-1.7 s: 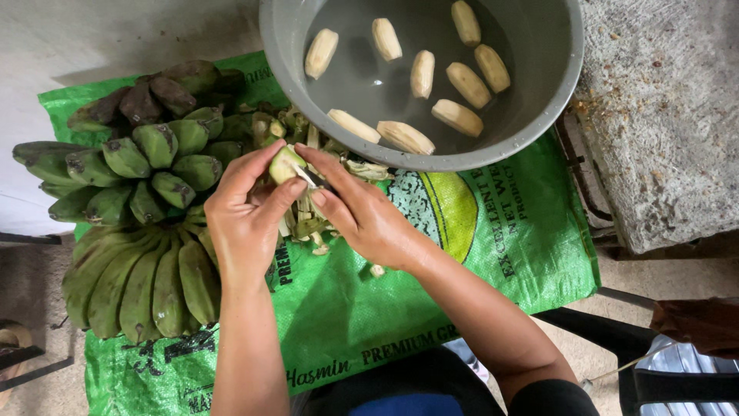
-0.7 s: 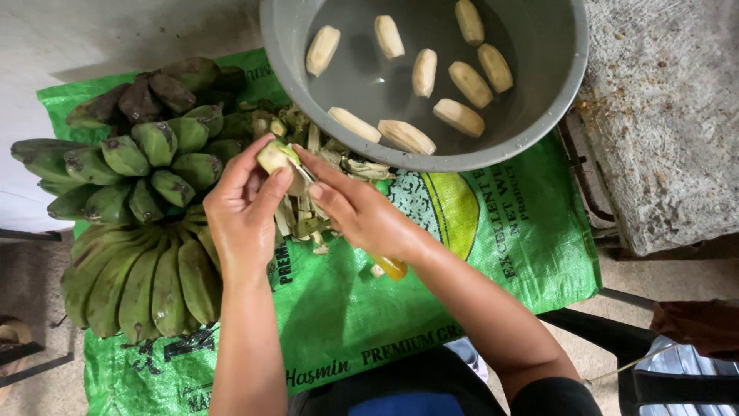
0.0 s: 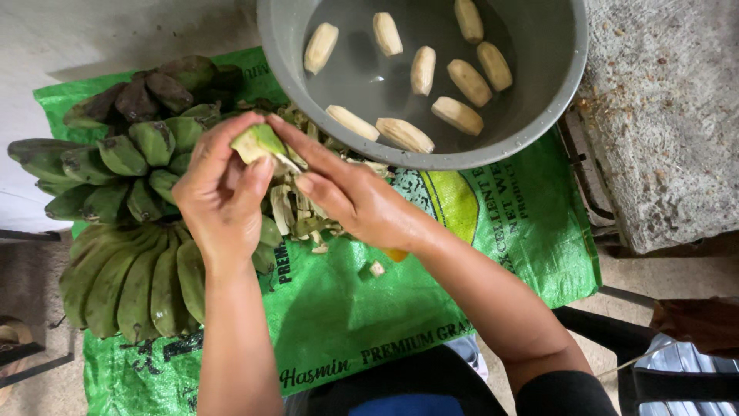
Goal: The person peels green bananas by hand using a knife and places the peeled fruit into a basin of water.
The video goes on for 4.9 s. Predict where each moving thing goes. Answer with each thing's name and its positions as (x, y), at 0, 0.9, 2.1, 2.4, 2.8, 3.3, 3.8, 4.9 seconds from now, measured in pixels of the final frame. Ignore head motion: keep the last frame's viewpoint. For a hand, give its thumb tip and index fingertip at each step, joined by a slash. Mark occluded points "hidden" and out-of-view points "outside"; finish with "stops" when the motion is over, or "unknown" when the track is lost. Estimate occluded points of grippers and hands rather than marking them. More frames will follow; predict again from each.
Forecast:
green banana, pale when peeled: (259, 143) (247, 120) (236, 135) (238, 143) (231, 151) (237, 163) (248, 147) (259, 163)
yellow-handled knife: (305, 177) (290, 148) (289, 174) (282, 184) (284, 183) (296, 182) (299, 167) (293, 201)
left hand: (264, 162)/(250, 125) (263, 130)/(232, 97) (239, 149)/(208, 121) (250, 157)/(210, 130) (240, 169)/(204, 137) (241, 185)/(203, 153) (234, 156)/(216, 124) (234, 152)/(245, 136)
right hand: (301, 183)/(281, 117) (281, 155)/(268, 101) (292, 185)/(292, 128) (278, 193)/(278, 124) (283, 194)/(271, 137) (284, 192)/(273, 122) (287, 169)/(278, 121) (291, 213)/(294, 148)

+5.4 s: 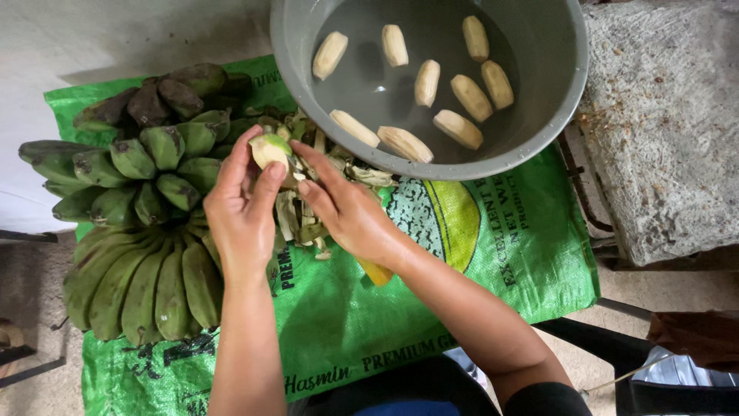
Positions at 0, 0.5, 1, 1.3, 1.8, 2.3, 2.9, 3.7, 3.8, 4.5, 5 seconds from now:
green banana, pale when peeled: (270, 153) (267, 158) (260, 144) (268, 162) (242, 162) (277, 179) (278, 177) (279, 166) (279, 165) (277, 170) (282, 172)
yellow-handled knife: (311, 181) (305, 178) (300, 168) (323, 186) (323, 174) (316, 175) (304, 195) (311, 186) (312, 185) (313, 185) (322, 185)
left hand: (280, 164)/(260, 131) (284, 166)/(263, 137) (267, 153)/(254, 116) (269, 166)/(262, 128) (218, 155)/(222, 140) (248, 158)/(277, 159) (252, 154)/(274, 158) (285, 180)/(271, 145) (286, 180)/(271, 145) (288, 184)/(268, 152) (292, 184)/(279, 152)
right hand: (306, 189)/(303, 146) (294, 183)/(291, 141) (285, 163)/(279, 120) (304, 170)/(287, 147) (314, 172)/(327, 151) (301, 186)/(294, 129) (296, 208)/(304, 133) (301, 195)/(298, 144) (302, 196)/(300, 141) (308, 195)/(293, 149) (315, 185)/(292, 154)

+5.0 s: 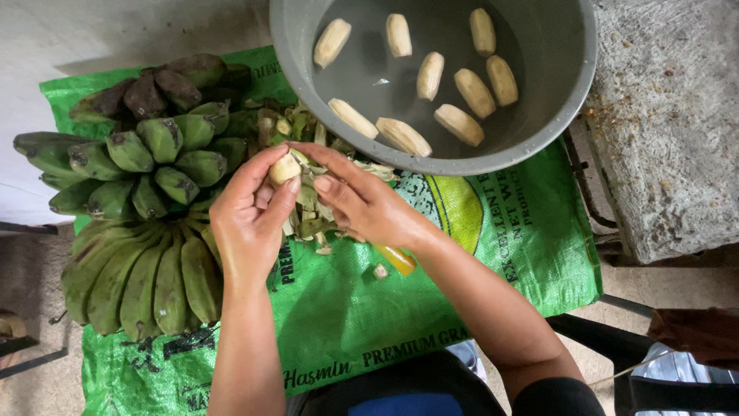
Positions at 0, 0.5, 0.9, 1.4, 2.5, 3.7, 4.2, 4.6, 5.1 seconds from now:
green banana, pale when peeled: (285, 169) (271, 148) (278, 148) (282, 156) (254, 140) (265, 155) (233, 144) (238, 150) (244, 154)
yellow-handled knife: (326, 183) (314, 177) (320, 172) (325, 176) (300, 175) (314, 167) (316, 163) (302, 185) (303, 181)
left hand: (295, 182)/(282, 149) (275, 163)/(258, 131) (280, 161)/(267, 131) (277, 165)/(274, 135) (234, 146)/(227, 119) (249, 161)/(242, 131) (195, 158)/(197, 121) (225, 160)/(207, 119) (232, 164)/(210, 128)
right hand: (318, 183)/(295, 151) (308, 182)/(292, 143) (307, 165)/(289, 128) (319, 173)/(300, 146) (294, 188)/(294, 131) (303, 166)/(303, 130) (312, 169)/(316, 126) (293, 202)/(290, 141) (294, 201)/(293, 143)

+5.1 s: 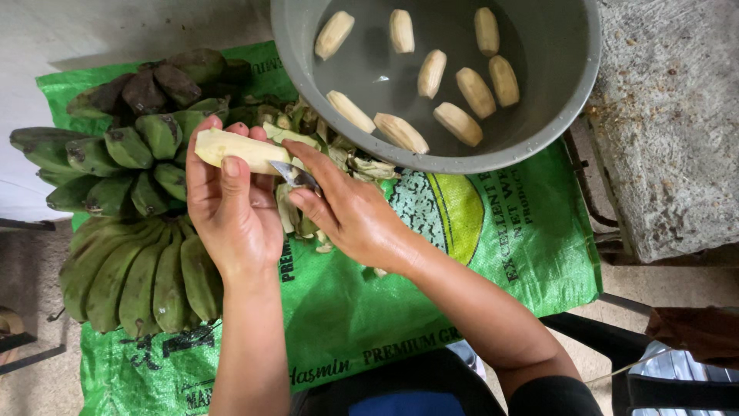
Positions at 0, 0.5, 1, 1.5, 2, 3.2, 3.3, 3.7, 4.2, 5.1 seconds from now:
green banana, pale when peeled: (242, 151) (253, 162) (263, 157) (279, 140) (267, 145) (278, 155) (282, 159) (290, 165) (295, 191) (280, 182)
yellow-handled knife: (303, 179) (309, 177) (325, 158) (314, 161) (313, 192) (316, 192) (320, 185) (323, 182) (326, 184) (320, 222)
left hand: (231, 162)/(208, 125) (262, 176)/(233, 142) (267, 172)/(238, 135) (276, 161)/(260, 129) (269, 155)/(242, 121) (261, 154)/(266, 125) (266, 155)/(269, 125) (272, 161)/(277, 129) (279, 184)/(287, 152) (257, 169)/(280, 163)
right hand: (293, 199)/(293, 140) (307, 183)/(296, 154) (321, 160)/(314, 144) (315, 165)/(305, 144) (310, 207)/(311, 165) (315, 211)/(315, 169) (314, 200)/(316, 164) (314, 198)/(315, 156) (322, 196)/(322, 145) (315, 236)/(316, 195)

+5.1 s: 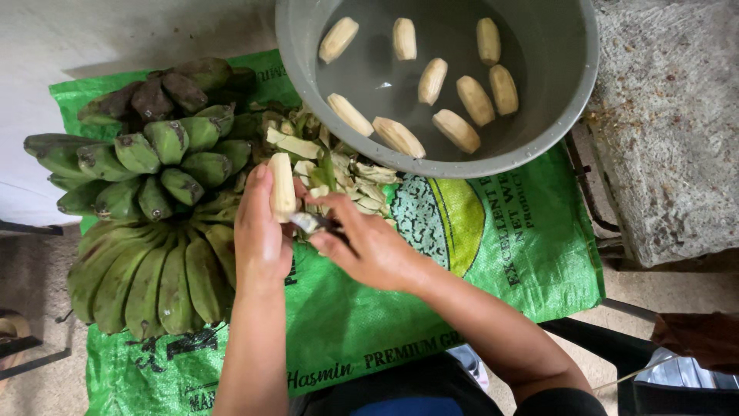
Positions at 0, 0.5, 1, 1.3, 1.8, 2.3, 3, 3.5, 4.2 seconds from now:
green banana, pale when peeled: (282, 186) (291, 196) (286, 189) (285, 185) (287, 185) (296, 192) (295, 210) (282, 190) (295, 201)
yellow-handled knife: (321, 225) (331, 186) (315, 236) (317, 223) (318, 222) (326, 195) (359, 212) (331, 203) (329, 199)
left hand: (259, 173)/(281, 167) (264, 181)/(289, 172) (259, 174)/(285, 166) (266, 173)/(280, 164) (263, 171)/(286, 162) (270, 177)/(295, 164) (271, 189)/(301, 178) (258, 179)/(288, 177) (278, 186)/(296, 166)
right hand: (316, 240)/(317, 199) (331, 194)/(332, 171) (307, 254)/(313, 207) (308, 241)/(313, 199) (313, 238)/(307, 191) (323, 208)/(320, 181) (345, 185)/(324, 166) (328, 216)/(326, 174) (322, 216)/(325, 170)

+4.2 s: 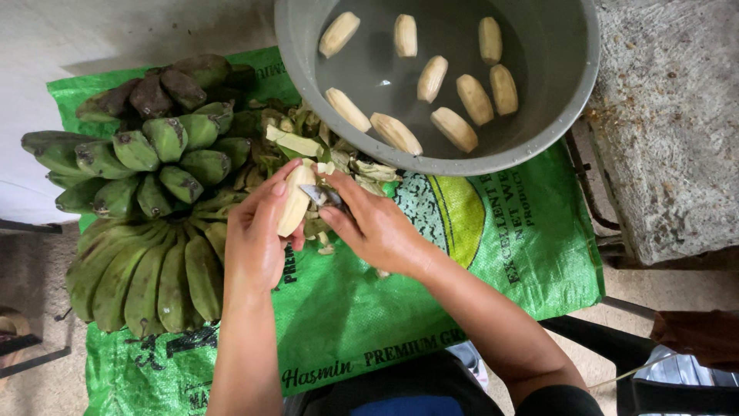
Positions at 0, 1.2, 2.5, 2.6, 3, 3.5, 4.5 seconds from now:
green banana, pale when peeled: (296, 200) (298, 139) (383, 105) stops
yellow-handled knife: (329, 199) (345, 191) (365, 201) (361, 204) (367, 211) (358, 208) (347, 209)
dark green-brown banana bunch: (166, 91) (166, 91) (166, 91) (166, 91) (166, 91) (166, 91) (184, 69)
left hand: (279, 186)/(297, 165) (296, 148)/(285, 111) (186, 89)/(174, 75) (209, 96)/(187, 97) (237, 174)/(204, 120) (263, 241)/(265, 203) (200, 73)/(183, 53)
right hand: (322, 215)/(325, 170) (338, 202)/(340, 170) (358, 213)/(368, 184) (354, 212)/(363, 193) (358, 215)/(371, 185) (351, 214)/(355, 195) (344, 218)/(345, 199)

